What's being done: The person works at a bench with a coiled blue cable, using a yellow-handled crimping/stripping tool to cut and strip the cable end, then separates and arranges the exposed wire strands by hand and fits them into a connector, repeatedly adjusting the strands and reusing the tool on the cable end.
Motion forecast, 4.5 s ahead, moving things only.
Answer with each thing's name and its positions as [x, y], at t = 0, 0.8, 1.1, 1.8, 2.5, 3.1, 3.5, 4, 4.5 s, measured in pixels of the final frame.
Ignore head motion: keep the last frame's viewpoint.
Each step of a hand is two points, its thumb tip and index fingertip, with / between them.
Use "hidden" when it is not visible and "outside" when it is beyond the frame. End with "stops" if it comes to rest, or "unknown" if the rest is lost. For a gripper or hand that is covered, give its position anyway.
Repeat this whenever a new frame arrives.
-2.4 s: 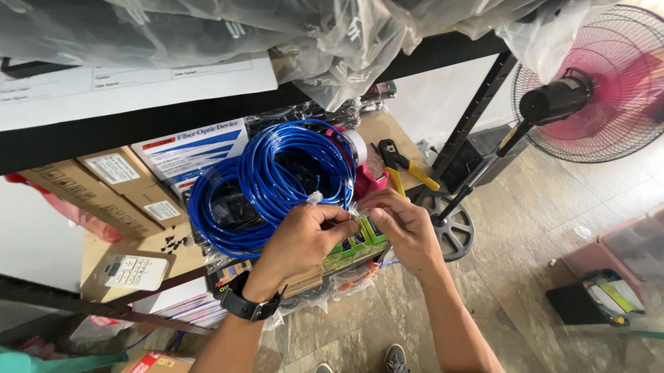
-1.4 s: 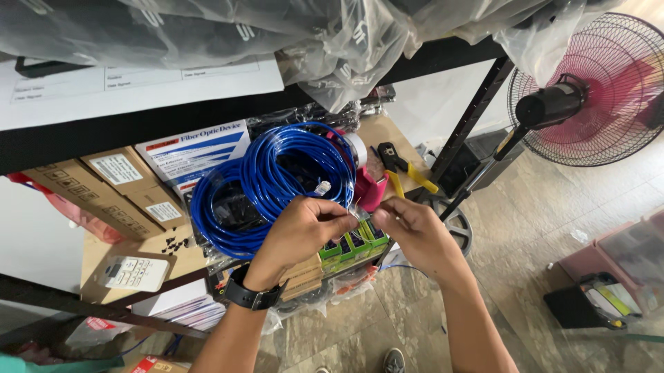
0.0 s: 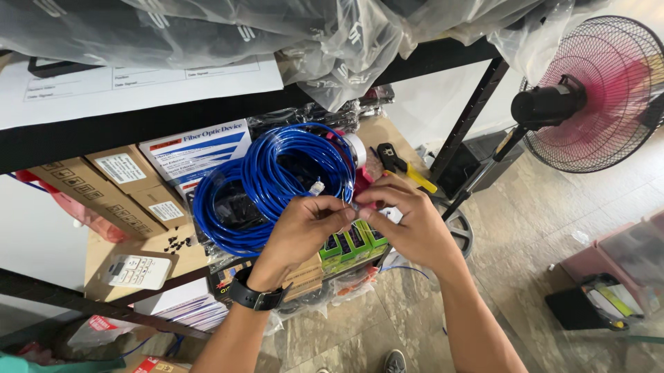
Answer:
left hand: [351, 216]/[355, 219] [349, 211]/[353, 213] [354, 212]/[355, 218] [359, 219]/[357, 219] [355, 213]/[358, 217] [357, 212]/[356, 211] [362, 216]/[364, 215] [363, 203]/[365, 205] [364, 202]/[366, 200]
right hand: [362, 215]/[362, 202] [378, 217]/[378, 205] [373, 206]/[375, 209] [358, 225]/[353, 219] [350, 243]/[342, 232] [364, 208]/[362, 212] [372, 201]/[371, 200] [371, 228]/[361, 218] [374, 196]/[373, 198]

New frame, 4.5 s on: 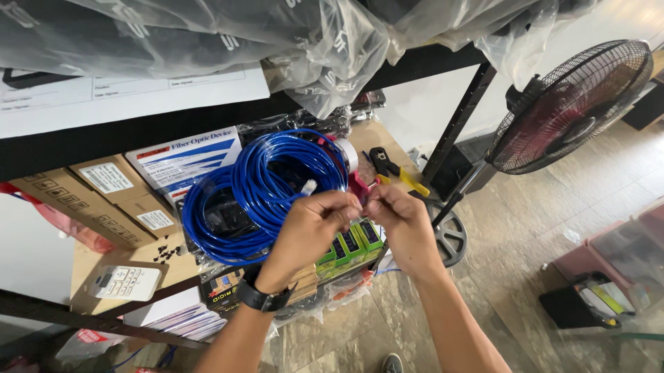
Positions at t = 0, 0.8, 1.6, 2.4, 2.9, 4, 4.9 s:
left hand: [356, 208]/[358, 206] [346, 200]/[349, 203] [356, 210]/[355, 212] [352, 202]/[354, 205] [355, 202]/[353, 205] [352, 197]/[354, 194] [358, 200]/[349, 196]
right hand: [366, 202]/[365, 204] [372, 218]/[373, 212] [372, 189]/[368, 193] [373, 201]/[370, 198] [378, 193]/[374, 193] [377, 190]/[370, 196] [364, 185]/[368, 187]

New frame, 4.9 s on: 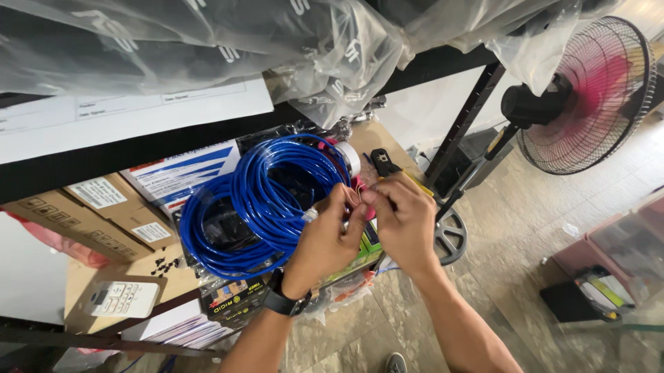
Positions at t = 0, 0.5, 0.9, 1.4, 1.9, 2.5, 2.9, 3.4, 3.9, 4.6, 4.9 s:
coiled blue network cable: [290, 191] [289, 189] [288, 188] [288, 188] [287, 187] [289, 188] [294, 189] [302, 183] stops
left hand: [365, 211]/[355, 206] [369, 209]/[359, 204] [368, 205]/[357, 201] [358, 202]/[349, 203] [363, 207]/[353, 204] [362, 209]/[355, 208] [386, 202]/[373, 205] [368, 195]/[366, 198] [387, 194]/[378, 200] [398, 192]/[390, 195] [395, 193]/[388, 196]
right hand: [371, 195]/[375, 196] [367, 195]/[368, 184] [376, 186]/[375, 184] [360, 205]/[355, 189] [362, 187]/[360, 184] [356, 208]/[359, 202] [388, 190]/[388, 196] [391, 202]/[374, 187] [387, 182]/[393, 181] [405, 180]/[403, 191] [408, 183]/[403, 193]

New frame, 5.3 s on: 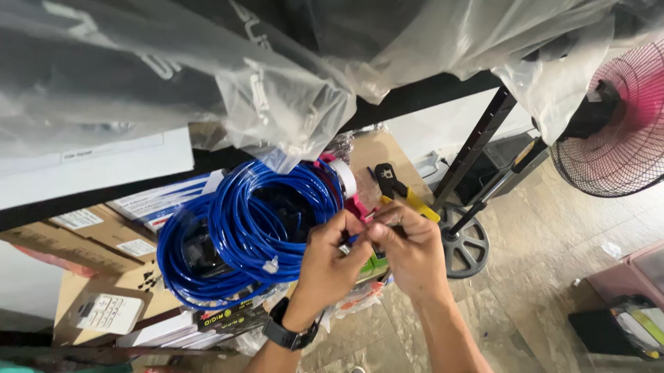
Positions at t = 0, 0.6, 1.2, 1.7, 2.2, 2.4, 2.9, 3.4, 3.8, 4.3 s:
left hand: [371, 234]/[359, 237] [368, 247]/[357, 250] [373, 241]/[366, 245] stops
right hand: [371, 225]/[372, 223] [386, 224]/[379, 236] [426, 214]/[389, 225] [418, 214]/[396, 229] [426, 208]/[395, 230] [430, 208]/[394, 230] [401, 222]/[389, 234] [418, 183]/[419, 185] [387, 229]/[414, 198] [417, 207]/[410, 200]

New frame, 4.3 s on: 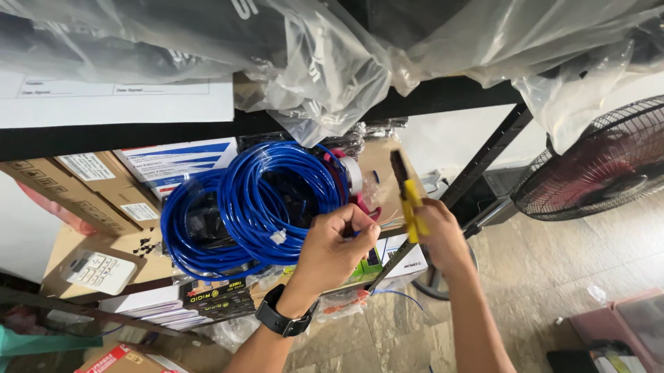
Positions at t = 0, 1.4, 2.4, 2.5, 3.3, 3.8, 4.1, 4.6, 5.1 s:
yellow-handled crimping tool: [408, 195] [397, 212] [399, 213] [399, 214] [399, 214] [398, 188] [398, 189] [394, 186] [394, 186]
left hand: [377, 227]/[371, 236] [382, 230]/[378, 233] [360, 218]/[364, 224] [377, 233]/[377, 232] [379, 236]/[376, 232] [373, 223]/[371, 229] stops
right hand: [418, 211]/[412, 205] [386, 261]/[384, 250] [386, 259]/[384, 248] [385, 258]/[386, 245] [382, 257]/[385, 247] [389, 215]/[405, 190] [381, 208]/[394, 190] [378, 213]/[374, 208] [389, 195]/[394, 186]

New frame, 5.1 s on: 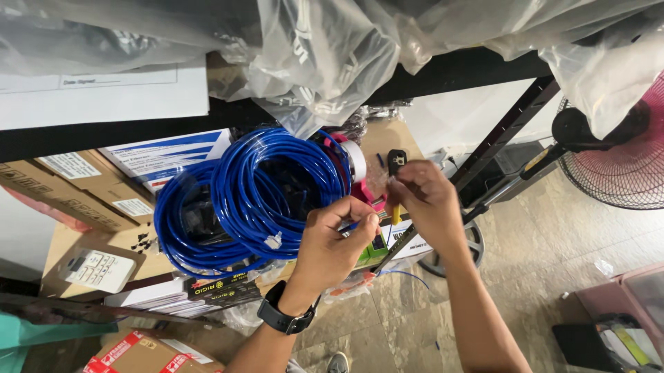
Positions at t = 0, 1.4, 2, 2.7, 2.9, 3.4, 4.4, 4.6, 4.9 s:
clear RJ45 connector: [392, 179] [387, 211] [384, 211] [377, 212] [376, 213] [375, 212] [330, 210] stops
left hand: [376, 218]/[375, 222] [378, 215]/[375, 220] [377, 219]/[374, 214] [371, 224]/[360, 198] [374, 227]/[364, 201] [377, 226]/[369, 191] [339, 224]/[329, 202] stops
right hand: [396, 184]/[400, 173] [399, 201]/[390, 198] [401, 208]/[393, 198] [392, 209]/[387, 206] [391, 213]/[384, 207] [385, 210]/[378, 206] [336, 231]/[327, 229] stops

